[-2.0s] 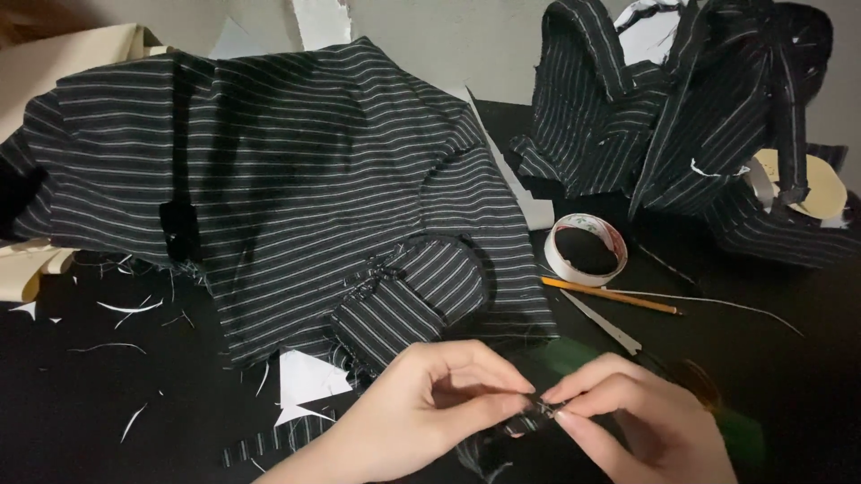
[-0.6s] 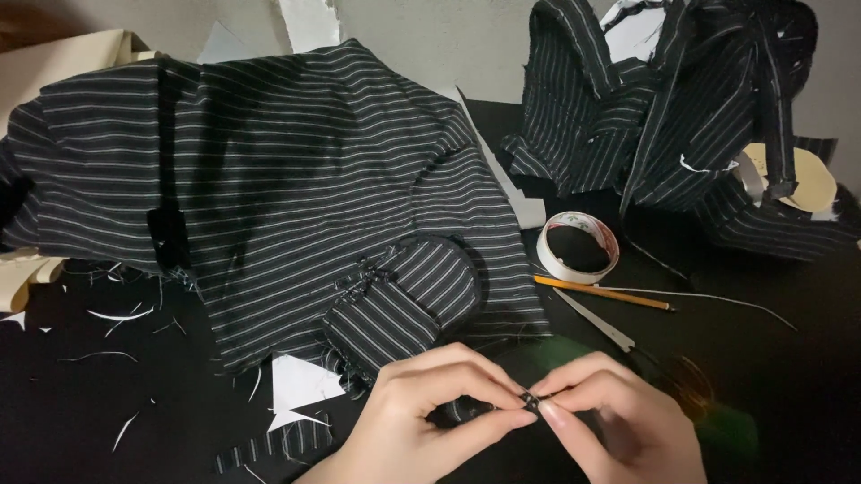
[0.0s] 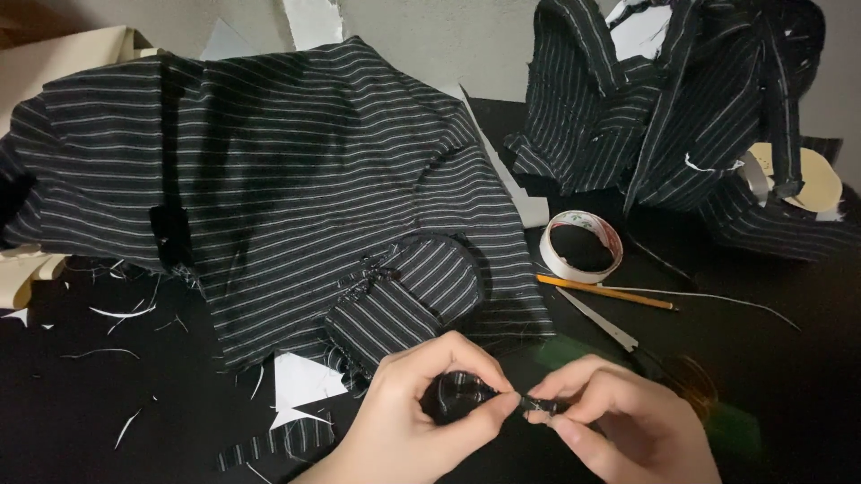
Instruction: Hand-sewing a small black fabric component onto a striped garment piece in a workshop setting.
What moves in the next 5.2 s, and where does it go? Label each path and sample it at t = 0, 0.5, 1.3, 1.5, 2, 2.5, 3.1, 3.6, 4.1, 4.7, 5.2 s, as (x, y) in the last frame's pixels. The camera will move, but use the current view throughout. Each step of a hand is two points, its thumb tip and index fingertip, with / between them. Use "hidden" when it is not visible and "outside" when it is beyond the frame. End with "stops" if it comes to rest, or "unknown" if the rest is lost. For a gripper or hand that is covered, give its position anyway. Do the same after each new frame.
narrow black pinstriped fabric strip: (518, 401) (521, 401) (525, 389) (521, 385) (519, 391) (530, 406) (486, 348) (528, 408) (531, 417) (532, 413) (501, 368)
sewing needle with thread: hidden hidden (536, 385) (539, 392) (530, 382) (533, 400) (492, 343) (537, 399) (543, 416) (543, 415) (529, 371)
left hand: (517, 397)/(510, 390) (519, 402)/(507, 393) (527, 404)/(512, 394) (522, 400)/(507, 395) (519, 397)/(511, 384) (527, 412)/(516, 387) (471, 357)/(465, 356) (523, 415)/(519, 396) (529, 424)/(524, 395) (530, 414)/(524, 389) (509, 375)/(499, 332)
right hand: (555, 419)/(570, 444) (561, 412)/(573, 437) (540, 402)/(540, 405) (543, 430)/(532, 401) (607, 395)/(589, 399) (543, 428)/(552, 424) (539, 395)/(534, 398) (555, 425)/(528, 403) (568, 431)/(540, 424) (546, 434)/(554, 416) (608, 359)/(600, 368)

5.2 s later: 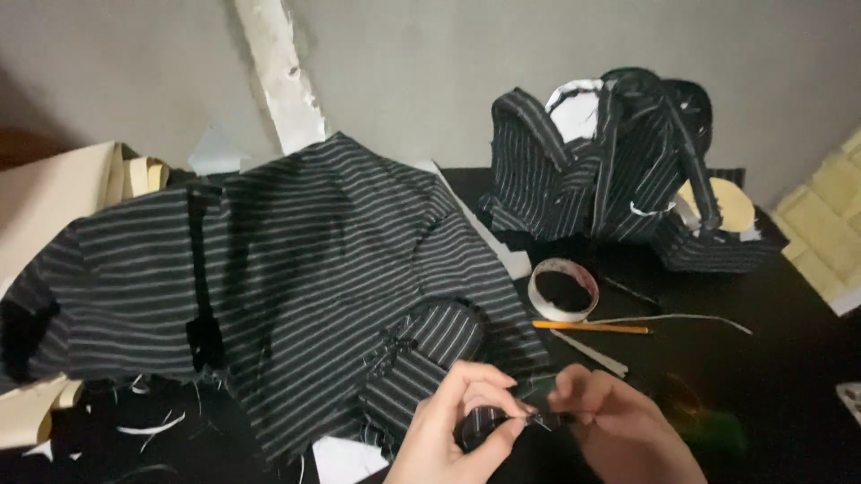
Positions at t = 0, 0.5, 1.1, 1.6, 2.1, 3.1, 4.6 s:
narrow black pinstriped fabric strip: (511, 419) (494, 390) (514, 425) (516, 449) (507, 448) (521, 477) (511, 416)
sewing needle with thread: (537, 421) (538, 409) (539, 397) hidden hidden hidden hidden
left hand: (520, 424)/(512, 387) (497, 397)/(488, 370) (514, 433)/(512, 416) (514, 449)/(512, 427) (513, 451)/(510, 428) (520, 473)/(519, 441) (514, 432)/(514, 414)
right hand: (599, 414)/(592, 422) (572, 413)/(576, 390) (537, 395)/(544, 430) (644, 349)/(626, 348) (697, 340)/(684, 342) (689, 349)/(680, 337) (521, 417)/(520, 429)

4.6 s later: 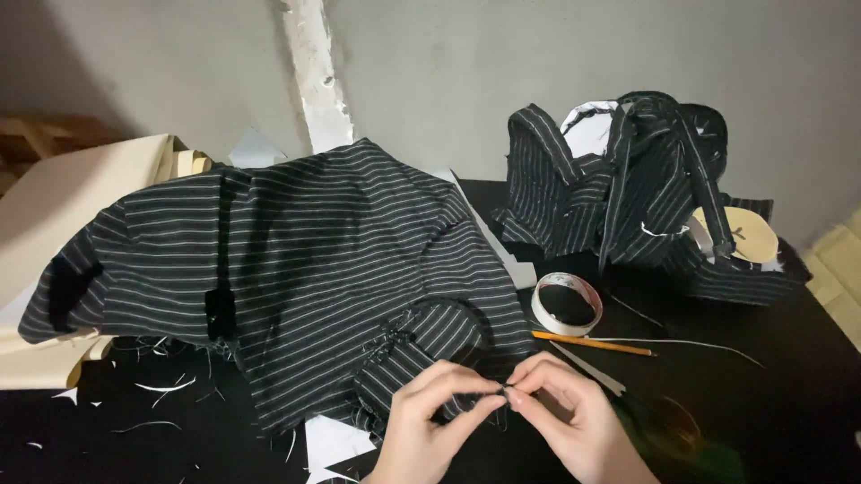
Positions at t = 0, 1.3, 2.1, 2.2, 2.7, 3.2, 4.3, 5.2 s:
narrow black pinstriped fabric strip: (500, 394) (506, 391) (489, 395) (488, 392) (488, 397) (484, 401) (478, 407) (488, 400)
sewing needle with thread: hidden (521, 373) (510, 384) (508, 386) (503, 392) stops
left hand: (502, 407)/(501, 390) (505, 399)/(502, 383) (493, 408)/(489, 381) (491, 404)/(488, 384) (487, 404)/(480, 394) (477, 387)/(491, 387) (489, 425)/(487, 402) (484, 411)/(486, 402)
right hand: (511, 396)/(512, 407) (530, 385)/(530, 398) (518, 393)/(520, 414) (515, 395)/(518, 416) (511, 400)/(515, 419) (508, 402)/(512, 420) stops

